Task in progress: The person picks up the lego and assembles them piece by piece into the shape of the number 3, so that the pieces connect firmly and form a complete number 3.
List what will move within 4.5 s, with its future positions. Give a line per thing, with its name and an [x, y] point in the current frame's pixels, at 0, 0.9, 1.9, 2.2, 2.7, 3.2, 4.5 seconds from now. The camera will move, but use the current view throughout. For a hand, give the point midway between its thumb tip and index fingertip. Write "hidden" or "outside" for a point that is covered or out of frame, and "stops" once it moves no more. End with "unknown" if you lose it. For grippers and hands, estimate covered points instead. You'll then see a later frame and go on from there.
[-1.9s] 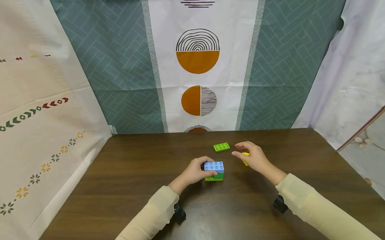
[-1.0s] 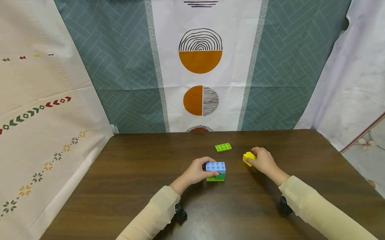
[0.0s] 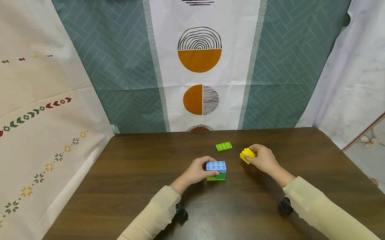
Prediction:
yellow square lego brick: [247, 155] [238, 156] [230, 156] [228, 157] [226, 159] [224, 161] [222, 161]
right hand: [246, 154] [240, 155] [233, 156] [229, 157] [226, 159] [224, 161] [223, 163]

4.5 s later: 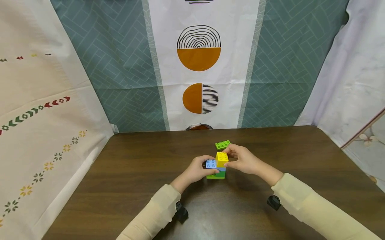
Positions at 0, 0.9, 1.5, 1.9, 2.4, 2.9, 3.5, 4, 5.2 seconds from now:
right hand: [223, 161] [221, 162] [222, 162] [221, 162] [221, 161] [224, 154] [233, 146] [232, 143] [225, 145]

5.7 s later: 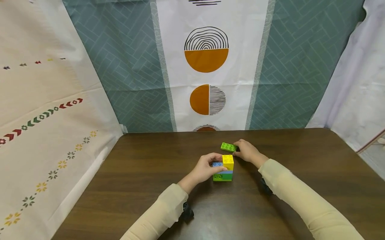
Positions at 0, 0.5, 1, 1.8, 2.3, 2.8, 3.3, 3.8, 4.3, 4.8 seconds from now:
lime green flat lego plate: [229, 147] [228, 148] [228, 149] [229, 146] [231, 145] [229, 145] [227, 147] [227, 151] [225, 154] [224, 156]
right hand: [232, 149] [232, 150] [232, 151] [233, 148] [234, 147] [233, 147] [231, 149] [231, 154] [229, 157] [228, 159]

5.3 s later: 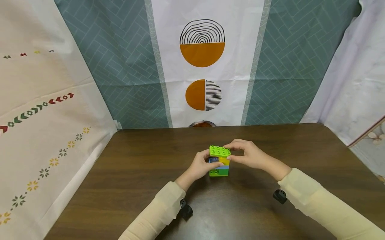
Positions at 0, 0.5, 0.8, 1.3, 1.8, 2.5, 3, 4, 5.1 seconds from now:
left hand: [221, 159] [220, 159] [220, 159] [220, 160] [220, 160] [217, 153] [218, 153] [215, 151] [207, 161]

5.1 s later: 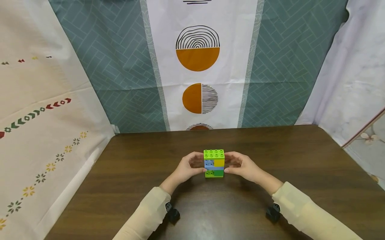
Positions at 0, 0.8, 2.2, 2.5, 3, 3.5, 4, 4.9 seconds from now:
yellow square lego brick: [219, 163] [219, 163] [218, 156] [218, 155] [216, 152] stops
lime green flat lego plate: [214, 154] [214, 154] [213, 148] stops

